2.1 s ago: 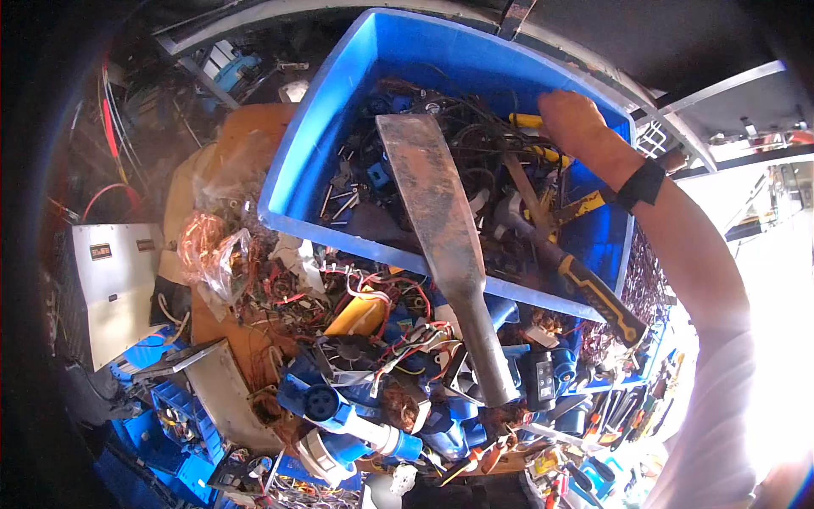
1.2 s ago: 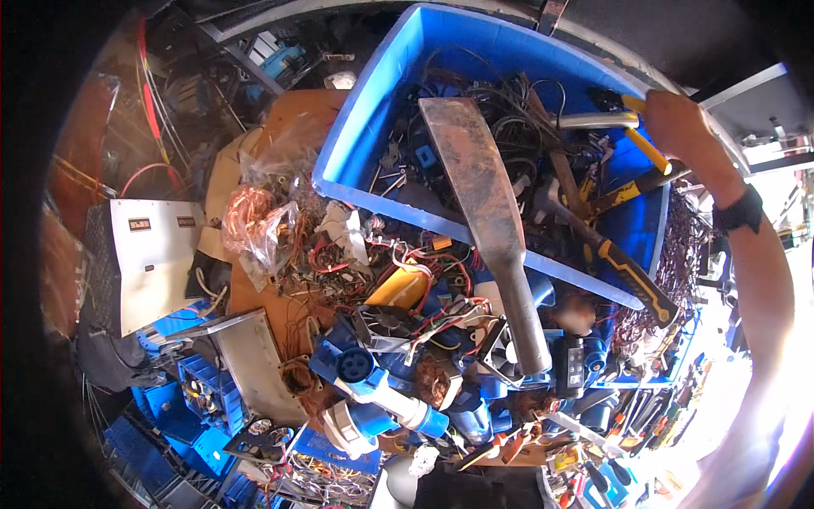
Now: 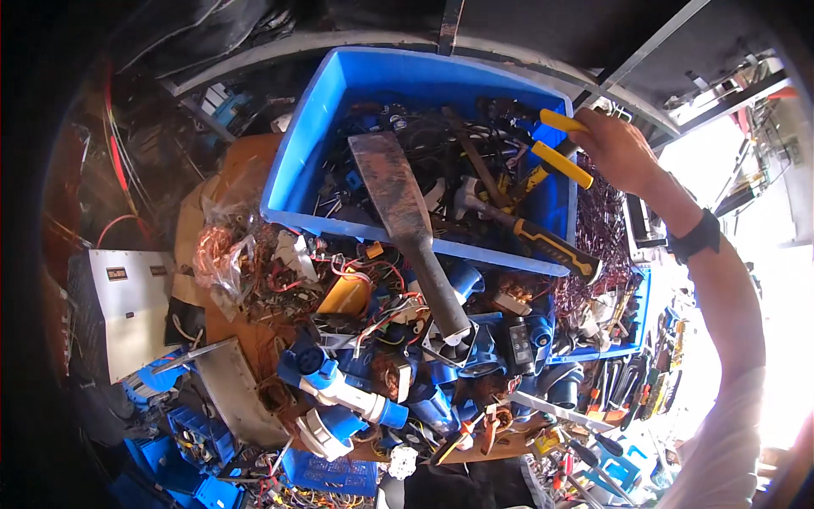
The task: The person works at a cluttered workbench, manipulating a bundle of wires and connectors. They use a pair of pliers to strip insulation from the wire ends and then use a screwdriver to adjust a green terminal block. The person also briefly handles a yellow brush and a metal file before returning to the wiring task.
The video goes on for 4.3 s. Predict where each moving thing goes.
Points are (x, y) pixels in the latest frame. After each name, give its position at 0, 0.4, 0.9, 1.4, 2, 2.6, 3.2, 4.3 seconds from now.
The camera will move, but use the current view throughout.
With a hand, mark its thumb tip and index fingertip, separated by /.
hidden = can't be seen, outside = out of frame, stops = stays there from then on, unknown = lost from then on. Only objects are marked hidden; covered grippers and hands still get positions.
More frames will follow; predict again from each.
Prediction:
yellow-handled crimping pliers: (537, 131) (526, 164) (509, 176) (495, 181) stops
claw hammer with black and yellow grip: (519, 227) (519, 227) (519, 227) (522, 228) (524, 210) (519, 212) (524, 214) (523, 226)
left hand: outside outside outside/(243, 501) outside/(247, 504) (267, 504)/(262, 506) outside outside/(266, 505) outside
right hand: (575, 132)/(582, 127) (551, 165)/(558, 157) (551, 196)/(558, 179) (586, 279)/(577, 236) (593, 245)/(579, 214) (573, 245)/(560, 216) (571, 237)/(559, 212) (566, 278)/(562, 250)

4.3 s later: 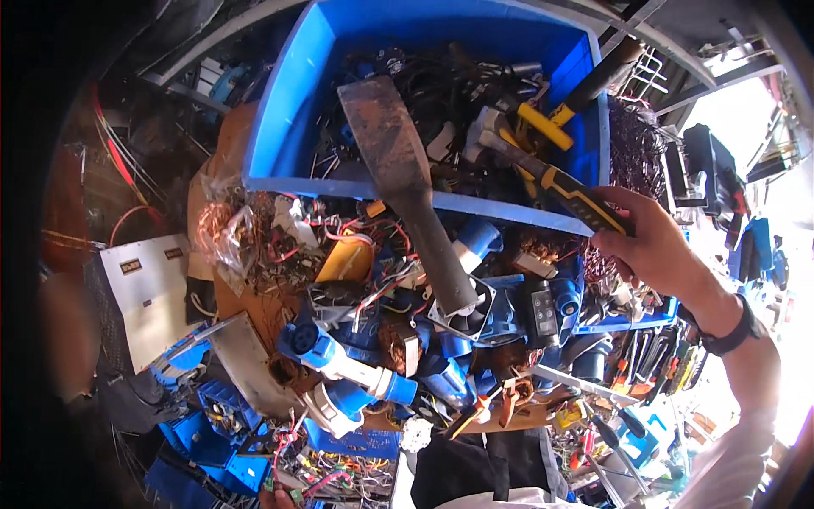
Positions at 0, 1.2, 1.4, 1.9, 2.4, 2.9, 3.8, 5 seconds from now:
claw hammer with black and yellow grip: (546, 174) (555, 190) (552, 189) (550, 187) (553, 183) (554, 180) (593, 207) hidden
red and blue wire harness with coil and green connectors: (293, 471) (287, 452) (285, 451) (278, 437) (288, 442) (278, 456) outside outside
left hand: (296, 497)/(271, 486) (281, 488)/(273, 475) (283, 488)/(273, 475) (280, 483)/(266, 470) (287, 481)/(276, 471) (283, 484)/(269, 475) outside outside
right hand: (598, 240)/(593, 205) (608, 254)/(597, 223) (605, 253)/(595, 219) (602, 246)/(599, 207) (603, 231)/(606, 196) (591, 222)/(604, 192) (692, 382)/(694, 371) (629, 388)/(626, 382)

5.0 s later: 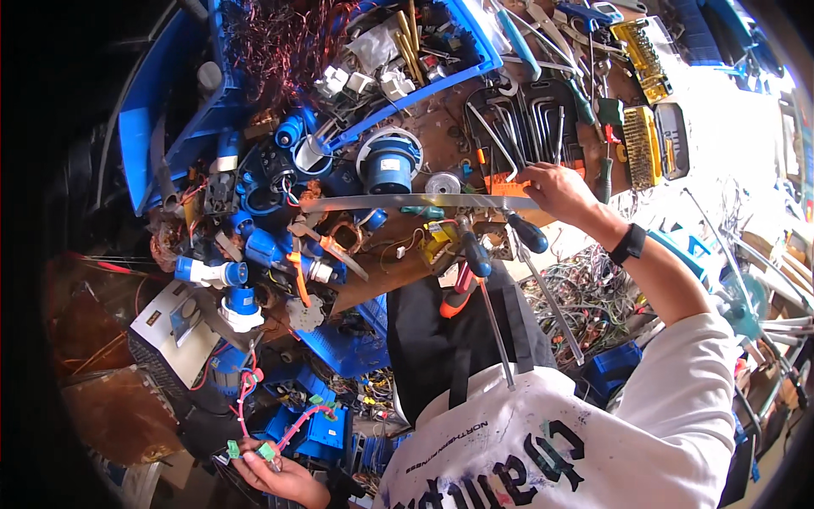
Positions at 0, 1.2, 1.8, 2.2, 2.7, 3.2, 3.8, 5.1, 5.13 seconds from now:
long steel ruler: (420, 201) (422, 198) (415, 193) (420, 179) (415, 186) (414, 194) (415, 196) (431, 200) (430, 199)
red and blue wire harness with coil and green connectors: (254, 426) (270, 445) (273, 445) (270, 441) (269, 441) (272, 443) (269, 452) (248, 444) (247, 446)
left hand: (241, 451)/(247, 443) (266, 473)/(271, 461) (267, 471)/(266, 459) (261, 469)/(273, 466) (262, 470)/(274, 467) (272, 472)/(273, 463) (271, 483)/(267, 469) (257, 477)/(237, 459) (256, 476)/(235, 459)
right hand: (530, 187)/(523, 181) (531, 196)/(528, 190) (536, 185)/(534, 181) (544, 155)/(544, 152) (539, 173)/(538, 169) (532, 182)/(529, 179) (525, 191)/(526, 188) (553, 195)/(554, 179) (555, 195)/(557, 179)

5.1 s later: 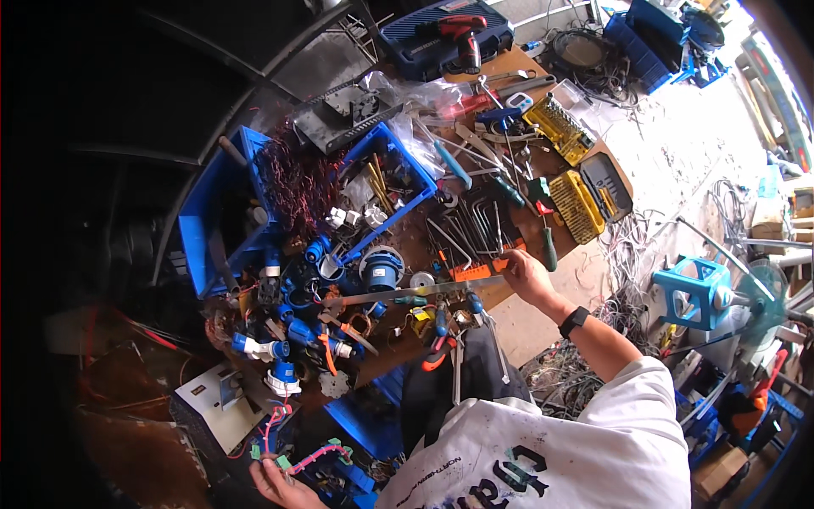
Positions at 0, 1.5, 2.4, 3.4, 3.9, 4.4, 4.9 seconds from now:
long steel ruler: (413, 291) (379, 291) stops
red and blue wire harness with coil and green connectors: (273, 445) (195, 446) (204, 413) (194, 451) (197, 459) (197, 457) (175, 412)
left hand: (274, 465)/(262, 455) (184, 458)/(154, 428) (213, 436)/(199, 409) (207, 471)/(201, 445) (217, 486)/(190, 455) (218, 479)/(191, 454) (171, 458)/(174, 422)
right hand: (504, 271)/(503, 258) (232, 455)/(222, 421) (229, 432)/(225, 416) (160, 428)/(163, 422) (165, 425)/(166, 420) (163, 426)/(165, 422) (201, 435)/(198, 428)

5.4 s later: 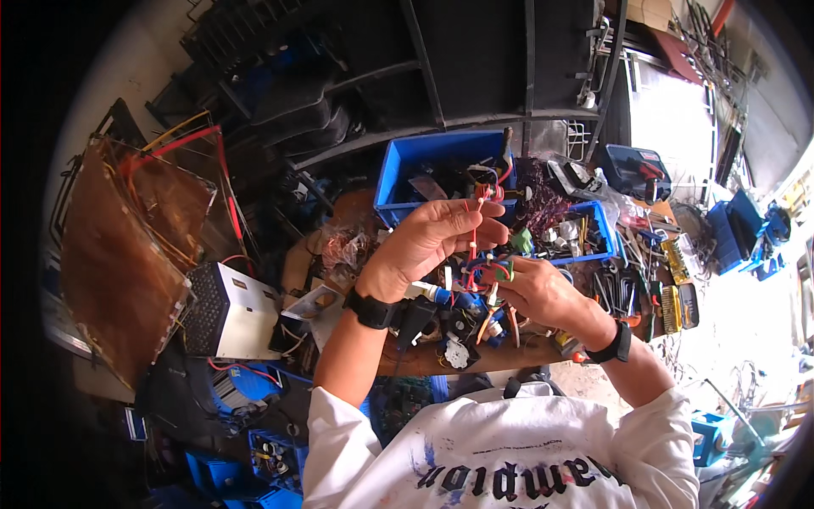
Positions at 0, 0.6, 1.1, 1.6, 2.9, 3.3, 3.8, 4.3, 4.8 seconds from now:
red and blue wire harness with coil and green connectors: (474, 252) (479, 218) (494, 225) (500, 213) (492, 196) (504, 194) (505, 204) (519, 216) (523, 222)
left hand: (477, 211)/(500, 211) (476, 233)/(491, 227) (481, 245)/(489, 229) (496, 205)/(498, 183) (472, 177)/(486, 177) (496, 192)/(501, 175) (502, 206)/(499, 186) (505, 232)/(505, 207) (503, 241)/(509, 213)
right hand: (497, 294)/(489, 279) (525, 216)/(509, 208) (517, 208)/(503, 195) (519, 191)/(505, 184) (506, 199)/(507, 191) (518, 190)/(514, 182) (520, 209)/(521, 188) (544, 229)/(551, 216) (534, 238)/(536, 227)

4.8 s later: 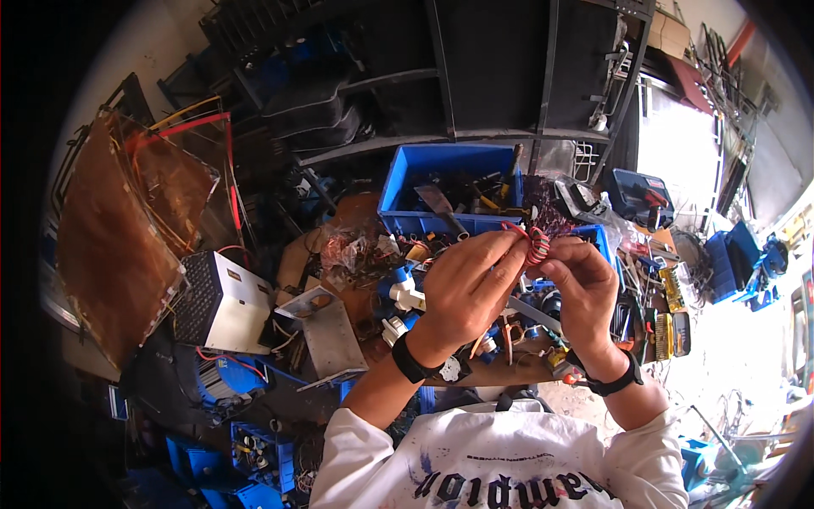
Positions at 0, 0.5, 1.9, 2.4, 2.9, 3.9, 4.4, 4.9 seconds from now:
red and blue wire harness with coil and green connectors: (534, 248) (531, 236) (527, 225) (533, 213) (545, 219) (573, 239) (572, 238) (563, 238)
left hand: (512, 265)/(522, 239) (515, 262)/(527, 236) (526, 191)/(529, 188) (530, 182)/(534, 183) (536, 193)/(539, 188) (565, 253)/(564, 230) (556, 251)/(555, 235) (547, 245)/(549, 227)
right hand: (543, 265)/(547, 254) (543, 243)/(539, 228) (572, 192)/(551, 187) (576, 192)/(556, 188) (581, 192)/(566, 185) (606, 208)/(586, 185) (604, 213)/(587, 190) (595, 210)/(580, 190)

